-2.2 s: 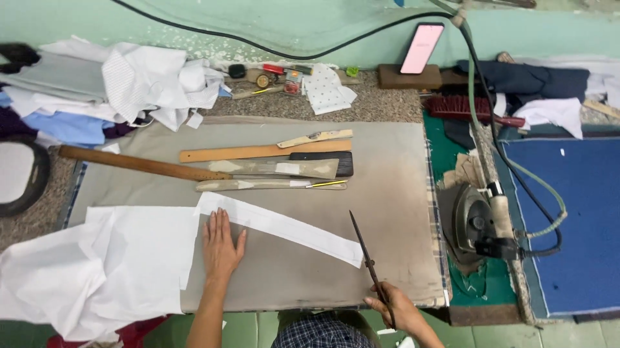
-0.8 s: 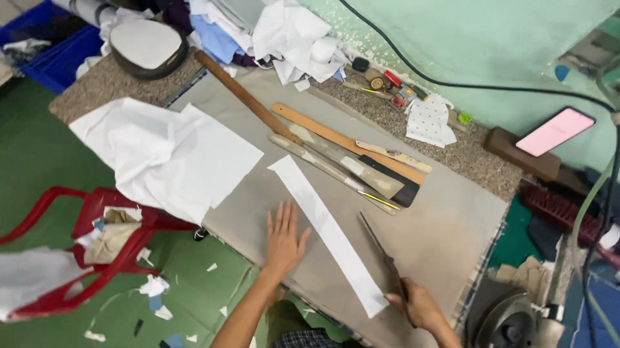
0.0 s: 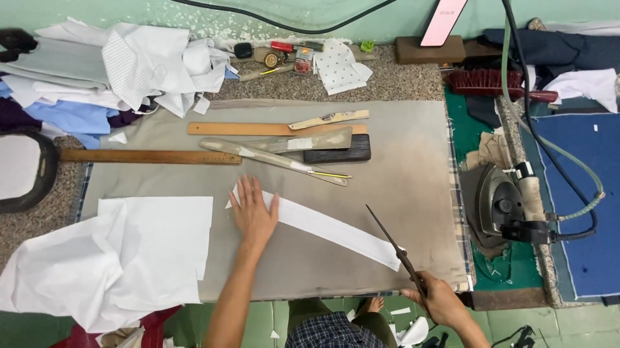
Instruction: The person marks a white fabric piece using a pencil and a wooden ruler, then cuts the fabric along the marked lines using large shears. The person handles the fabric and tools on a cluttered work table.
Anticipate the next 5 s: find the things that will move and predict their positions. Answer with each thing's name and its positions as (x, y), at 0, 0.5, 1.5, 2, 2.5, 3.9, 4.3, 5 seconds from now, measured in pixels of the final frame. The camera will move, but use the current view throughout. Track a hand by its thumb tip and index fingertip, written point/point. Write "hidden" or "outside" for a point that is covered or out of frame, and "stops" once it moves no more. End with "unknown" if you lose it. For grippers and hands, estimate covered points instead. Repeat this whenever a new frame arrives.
large dark shears: (403, 256) (418, 242) (441, 275) (442, 280) (436, 274) (420, 261) (420, 261) (406, 253)
marked white fabric strip: (318, 223) (316, 234) (318, 234) (314, 230) (310, 229) (302, 227) stops
left hand: (276, 196)/(254, 178) (328, 242)/(301, 229) (375, 251)/(344, 241) (375, 250)/(345, 240) (365, 250)/(338, 240) (360, 249)/(337, 239) (361, 249)/(337, 239) (341, 242)/(315, 233)
right hand: (402, 289)/(412, 285) (432, 269)/(431, 271) (465, 292)/(460, 302) (467, 299)/(462, 306) (458, 291)/(456, 300) (442, 283)/(439, 281) (444, 284)/(440, 281) (433, 273)/(427, 274)

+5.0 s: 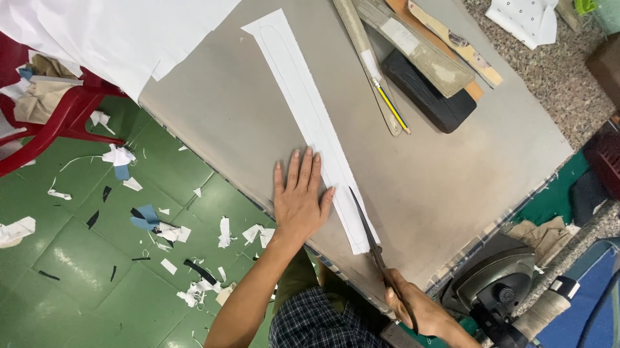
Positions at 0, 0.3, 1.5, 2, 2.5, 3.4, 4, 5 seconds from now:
large dark shears: (376, 250) (372, 245) (372, 243) (374, 243) (361, 217) (362, 212) (367, 216) (351, 185)
marked white fabric strip: (316, 130) (313, 126) (311, 122) (312, 123) (310, 120) (312, 123) (314, 122) (307, 112)
left hand: (334, 188)/(318, 154) (334, 188)/(318, 154) (334, 187)/(318, 154) (334, 187)/(317, 153) (334, 186)/(318, 153) (336, 188)/(318, 153) (308, 128)/(286, 93) (303, 115)/(285, 82)
right hand: (385, 290)/(375, 283) (378, 284)/(373, 271) (376, 279)/(372, 279) (383, 278)/(375, 278) (368, 252)/(364, 254) (367, 248)/(366, 251) (384, 258)/(380, 232) (353, 216)/(353, 221)

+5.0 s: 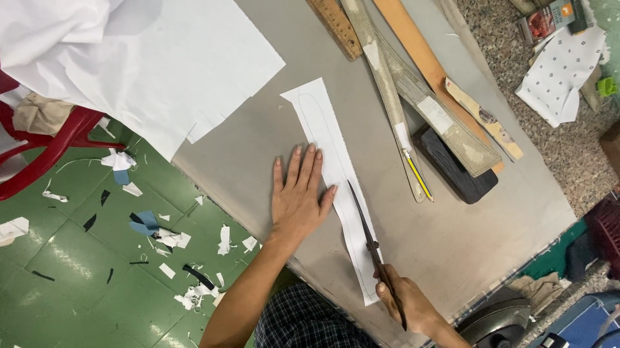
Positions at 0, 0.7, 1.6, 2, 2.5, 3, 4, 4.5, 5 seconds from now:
large dark shears: (373, 246) (367, 230) (363, 218) (365, 220) (354, 195) (352, 188) (354, 183) (340, 155) (397, 175)
marked white fabric strip: (342, 189) (341, 190) (338, 189) (339, 189) (335, 186) (331, 182) (330, 181) (321, 177) (344, 204)
left hand: (336, 187)/(320, 151) (334, 188)/(319, 152) (336, 187)/(320, 151) (320, 163)/(301, 129) (308, 126)/(302, 90) stops
right hand: (376, 284)/(373, 280) (374, 269)/(369, 261) (366, 254)/(366, 256) (370, 256)/(367, 258) (356, 230)/(355, 232) (351, 223)/(353, 226) (355, 219)/(356, 223) (340, 190)/(343, 196) (374, 213)/(385, 200)

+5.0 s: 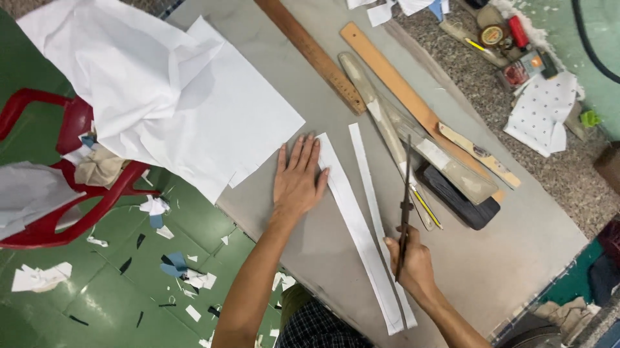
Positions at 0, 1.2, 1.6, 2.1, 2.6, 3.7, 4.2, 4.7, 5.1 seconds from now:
large dark shears: (406, 207) outside outside outside outside (422, 264) (419, 267) outside outside
marked white fabric strip: (359, 232) (399, 309) (399, 309) (376, 260) outside (346, 190) (355, 224) stops
thin white fabric offcut: (377, 222) (378, 207) (418, 270) hidden hidden hidden hidden hidden (150, 181)
left hand: (328, 169)/(317, 140) (387, 241)/(385, 229) (426, 331)/(420, 323) (395, 310)/(425, 295) outside (347, 214)/(343, 180) (370, 316)/(369, 281) (365, 332)/(356, 301) (359, 321)/(364, 315)
right hand: (388, 241)/(397, 229) outside outside outside outside (400, 291)/(417, 286) (402, 299)/(414, 291) outside outside

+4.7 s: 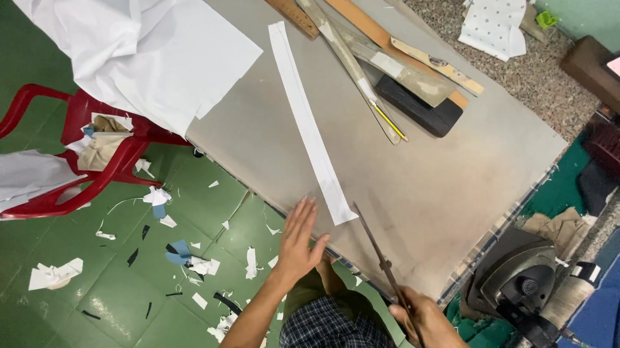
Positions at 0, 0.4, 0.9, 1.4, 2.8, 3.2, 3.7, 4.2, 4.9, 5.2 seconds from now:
large dark shears: (386, 265) (368, 265) (363, 280) (354, 269) (357, 270) (359, 268) (361, 266) (363, 265) (365, 264) (362, 250)
marked white fabric strip: (307, 128) (307, 128) (315, 146) (315, 148) (315, 151) (316, 151) (315, 151) (315, 152) (315, 150) (315, 145)
left hand: (328, 234)/(317, 205) (328, 235)/(335, 233) (335, 231)/(340, 232) stops
right hand: (389, 300)/(384, 290) (373, 299)/(363, 300) (375, 300)/(356, 310) (359, 286)/(339, 296) (361, 291)/(347, 307) (357, 299)/(350, 293) (358, 297)/(359, 302) (362, 295)/(361, 298) (365, 296)/(367, 303) (366, 282)/(361, 281)

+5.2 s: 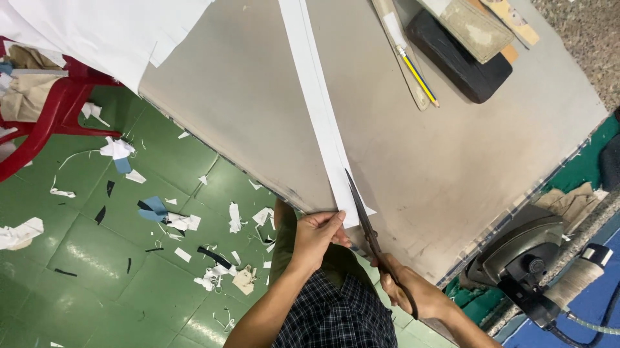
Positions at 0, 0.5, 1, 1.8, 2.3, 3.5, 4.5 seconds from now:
large dark shears: (371, 236) (363, 221) (360, 219) (362, 225) (361, 225) (352, 196) (353, 197)
marked white fabric strip: (321, 111) (311, 78) (308, 74) (310, 83) (310, 84) (306, 73) (305, 72)
left hand: (344, 214)/(349, 221) (363, 318)/(391, 319) (338, 170)/(328, 133) (329, 158)/(320, 120) (330, 158)/(320, 119) (326, 154)/(317, 118) (326, 154)/(318, 117)
right hand: (380, 277)/(368, 266) (367, 263)/(357, 253) (366, 260)/(354, 253) (362, 262)/(358, 255) (361, 261)/(357, 258) (346, 233)/(345, 215) (349, 233)/(350, 237)

